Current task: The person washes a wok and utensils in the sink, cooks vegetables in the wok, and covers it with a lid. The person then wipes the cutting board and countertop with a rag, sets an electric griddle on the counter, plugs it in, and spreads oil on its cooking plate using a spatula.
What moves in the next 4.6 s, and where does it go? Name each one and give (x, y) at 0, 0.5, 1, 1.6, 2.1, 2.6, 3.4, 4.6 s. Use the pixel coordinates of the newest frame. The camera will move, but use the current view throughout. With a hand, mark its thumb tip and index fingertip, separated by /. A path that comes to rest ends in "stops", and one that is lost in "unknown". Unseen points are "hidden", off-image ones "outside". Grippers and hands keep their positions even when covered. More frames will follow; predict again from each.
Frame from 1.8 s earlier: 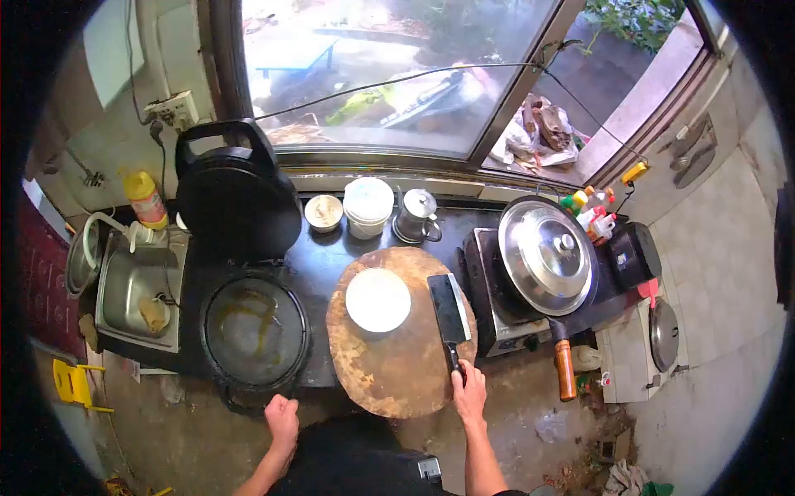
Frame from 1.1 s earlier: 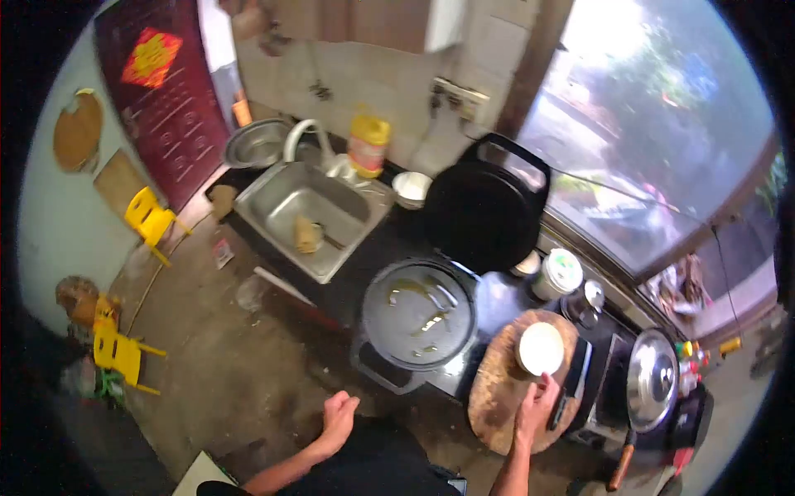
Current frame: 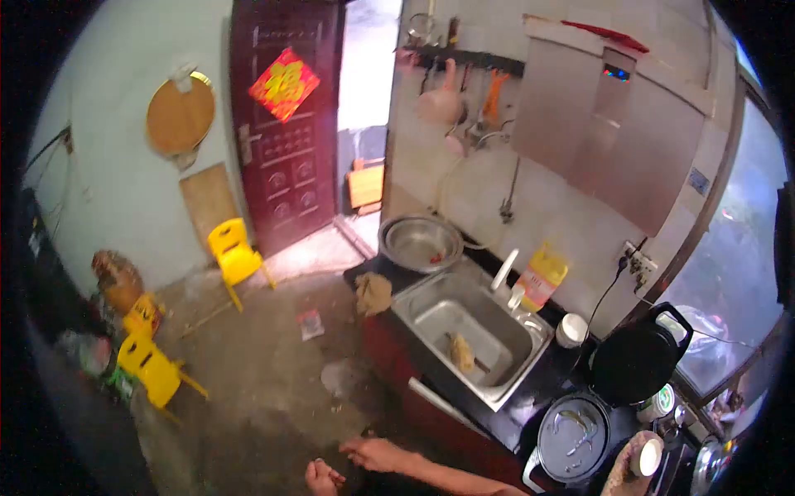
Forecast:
orange plastic peeler: (493, 94) (493, 94) (493, 94) (493, 94) (493, 94) (493, 94) (500, 90) (492, 69)
left hand: (318, 461)/(329, 467) (338, 311)/(338, 317) (388, 242)/(387, 245) (366, 194)/(371, 198) (413, 153)/(418, 155) (404, 142)/(407, 145) (384, 164)/(386, 167) (476, 105)/(482, 100)
right hand: (351, 458)/(343, 449) (342, 322)/(341, 309) (387, 249)/(392, 244) (362, 222)/(371, 206) (425, 161)/(430, 158) (482, 99)/(499, 100) (489, 94)/(498, 96) (478, 69)/(490, 70)

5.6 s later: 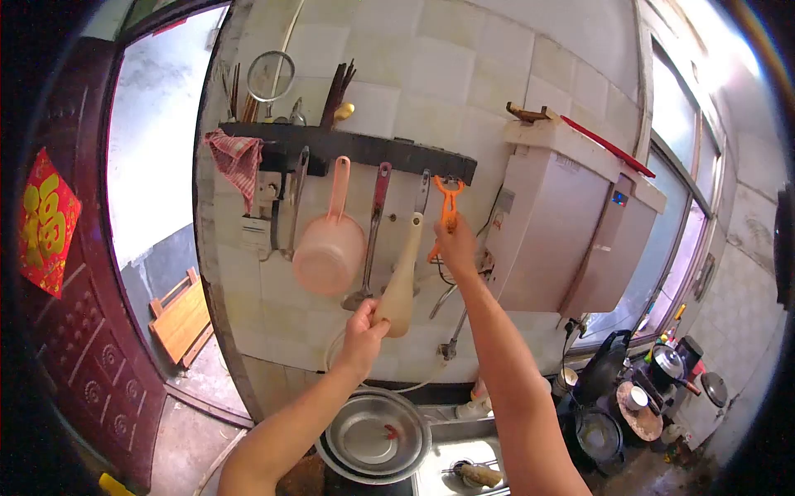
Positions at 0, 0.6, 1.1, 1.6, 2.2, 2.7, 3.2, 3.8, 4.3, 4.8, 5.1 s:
cream-colored spatula: (401, 283) (434, 363) (601, 475) outside (658, 460) (663, 442) (652, 433) (616, 434) (612, 419) (612, 435) (603, 425)
left hand: (389, 320)/(390, 306) (428, 412)/(428, 398) (586, 487)/(607, 469) outside (654, 472)/(657, 480) (659, 450)/(663, 458) (653, 445)/(649, 448) (618, 447)/(617, 441) (612, 426)/(610, 423) (611, 441)/(610, 436) (601, 434)/(601, 428)
right hand: (436, 223)/(448, 215) (446, 391)/(439, 383) (611, 482)/(595, 490) unknown

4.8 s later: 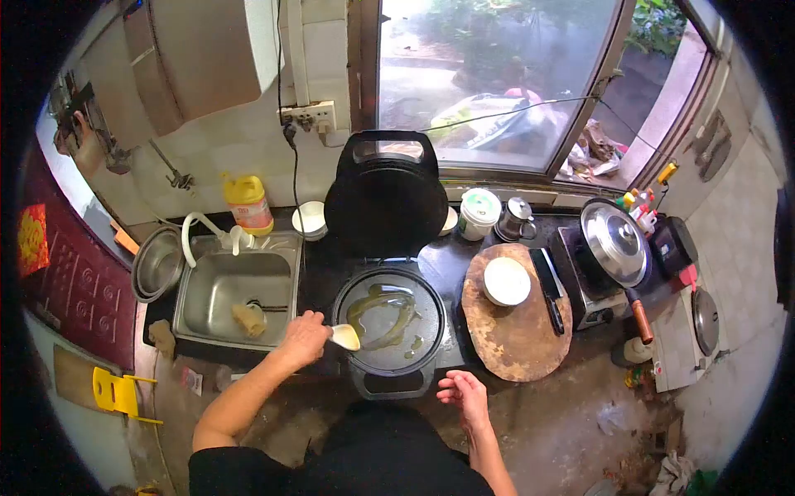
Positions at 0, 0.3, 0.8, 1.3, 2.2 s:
cream-colored spatula: (338, 335) (350, 310) (387, 299) (396, 300) (340, 326)
left hand: (316, 344)/(327, 335) (330, 323)/(337, 313) (379, 320)/(381, 308) (373, 312)/(381, 306) (326, 340)/(327, 337)

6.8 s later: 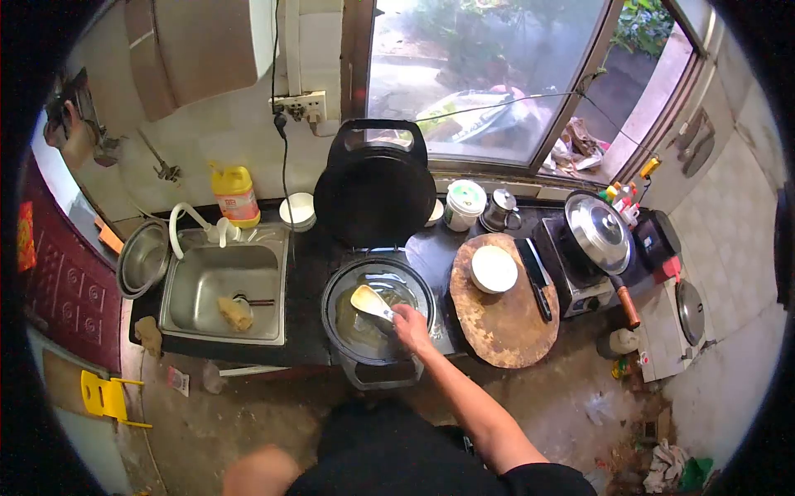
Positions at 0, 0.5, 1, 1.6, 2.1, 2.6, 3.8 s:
cream-colored spatula: hidden hidden (413, 310) (377, 351) (402, 309) (401, 302) (366, 315)

